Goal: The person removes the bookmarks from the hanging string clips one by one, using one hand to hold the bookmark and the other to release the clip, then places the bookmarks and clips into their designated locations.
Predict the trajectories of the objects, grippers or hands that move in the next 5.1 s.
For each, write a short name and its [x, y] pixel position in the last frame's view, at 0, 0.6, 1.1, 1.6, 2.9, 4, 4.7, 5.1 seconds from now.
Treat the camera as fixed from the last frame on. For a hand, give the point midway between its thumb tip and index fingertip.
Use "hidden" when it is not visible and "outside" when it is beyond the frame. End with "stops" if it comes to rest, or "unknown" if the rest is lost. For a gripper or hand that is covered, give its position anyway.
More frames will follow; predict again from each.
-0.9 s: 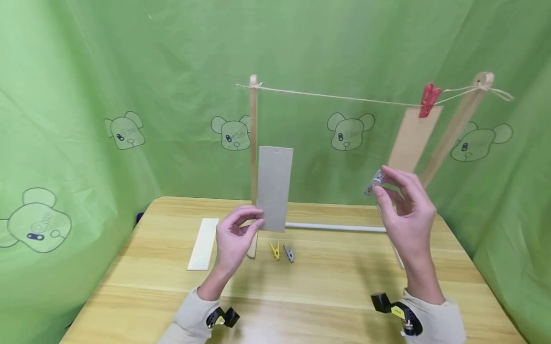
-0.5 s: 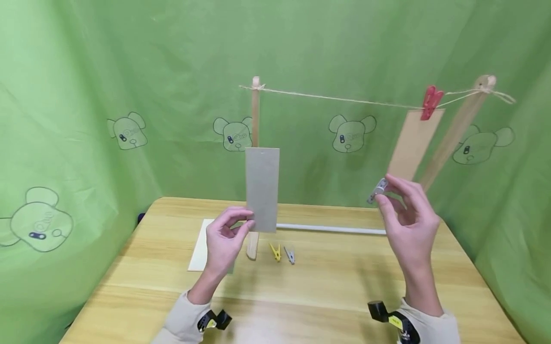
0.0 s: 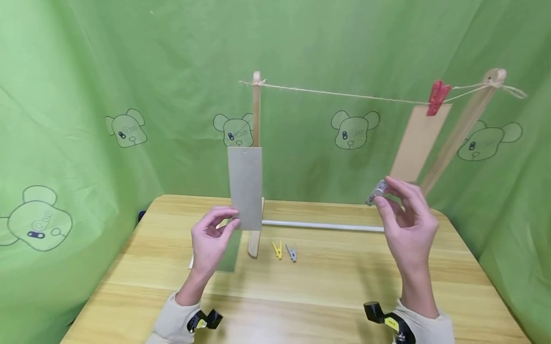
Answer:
gray bookmark: [246, 188] [230, 186] [213, 182] [201, 181] [180, 182] [176, 196] [178, 205] [178, 211]
gray clothespin: [377, 192] [371, 196] [364, 199] [362, 200] [346, 206] [341, 212] [340, 214] [338, 215]
left hand: [252, 217] [238, 215] [222, 213] [210, 209] [191, 208] [182, 219] [184, 225] [184, 230]
right hand: [393, 191] [388, 195] [381, 198] [378, 200] [360, 203] [355, 205] [353, 207] [351, 209]

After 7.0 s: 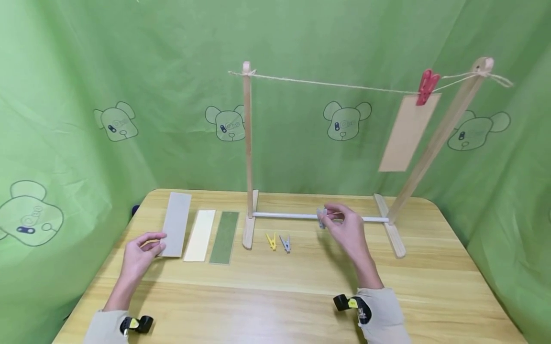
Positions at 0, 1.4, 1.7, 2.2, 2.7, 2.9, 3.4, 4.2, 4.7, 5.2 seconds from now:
gray bookmark: [176, 225] [184, 231] [184, 232] [188, 233] [189, 232] [189, 233] [185, 233] [178, 238] [161, 236] [161, 236]
gray clothespin: [322, 218] [310, 231] [309, 231] [307, 234] [304, 239] [303, 241] [301, 243] stops
left hand: [181, 239] [182, 243] [183, 244] [184, 246] [184, 246] [184, 246] [184, 247] [185, 244] [193, 234] [209, 224]
right hand: [334, 210] [322, 223] [322, 223] [319, 226] [316, 231] [315, 233] [314, 236] [316, 233] [325, 228] [339, 221]

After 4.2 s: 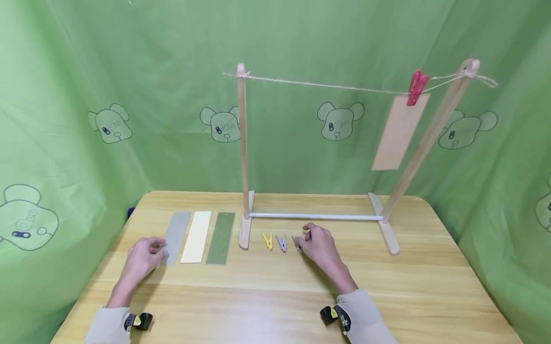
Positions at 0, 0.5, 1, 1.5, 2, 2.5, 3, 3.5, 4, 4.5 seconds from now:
gray bookmark: [175, 238] [162, 237] stops
left hand: [181, 246] [190, 235] [206, 225] [224, 221] [246, 218] [265, 209] [287, 201] [314, 193] [332, 187] [351, 181]
right hand: [311, 232] [321, 227] [334, 220] [345, 217] [361, 211] [377, 206] [394, 198] [412, 190] [428, 178] [437, 160]

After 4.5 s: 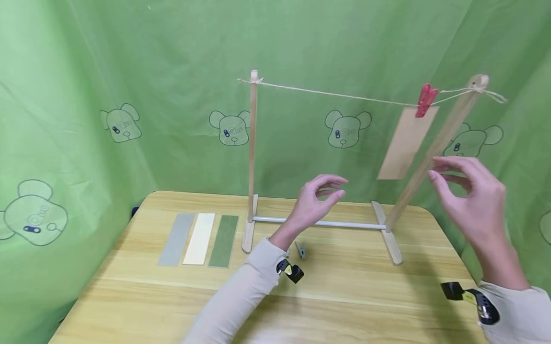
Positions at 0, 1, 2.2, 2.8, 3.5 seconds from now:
left hand: [357, 188] [384, 181] [400, 175] [403, 179] [401, 182]
right hand: [444, 170] [461, 137] [454, 95] [446, 87] [441, 84]

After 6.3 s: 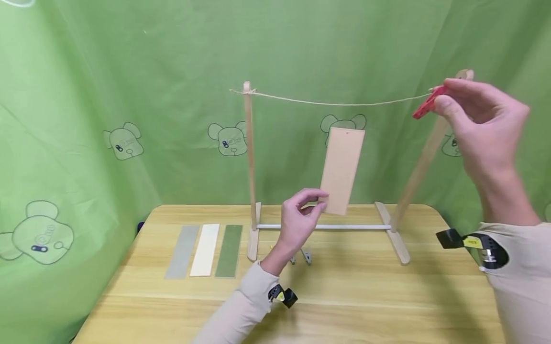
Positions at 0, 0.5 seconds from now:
tan bookmark: [341, 171] [319, 178]
red clothespin: [429, 102] [422, 121]
left hand: [340, 199] [320, 206]
right hand: [454, 95] [448, 114]

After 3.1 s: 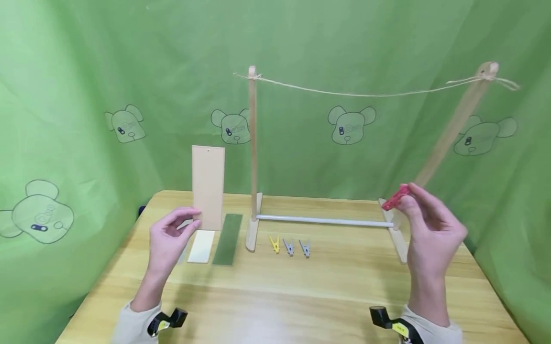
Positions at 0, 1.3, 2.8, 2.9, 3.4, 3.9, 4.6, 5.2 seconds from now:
tan bookmark: [208, 187] [180, 186] [156, 206] [155, 208] [153, 214] [153, 221] [153, 228] [155, 233]
red clothespin: [396, 199] [370, 204] [359, 212] [358, 212] [355, 214] [351, 218] [339, 226] [326, 238]
left hand: [214, 218] [186, 212] [164, 227] [163, 228] [160, 234] [158, 239] [159, 244] [158, 249]
right hand: [421, 193] [387, 199] [374, 204] [373, 204] [369, 205] [365, 209] [351, 218] [338, 229]

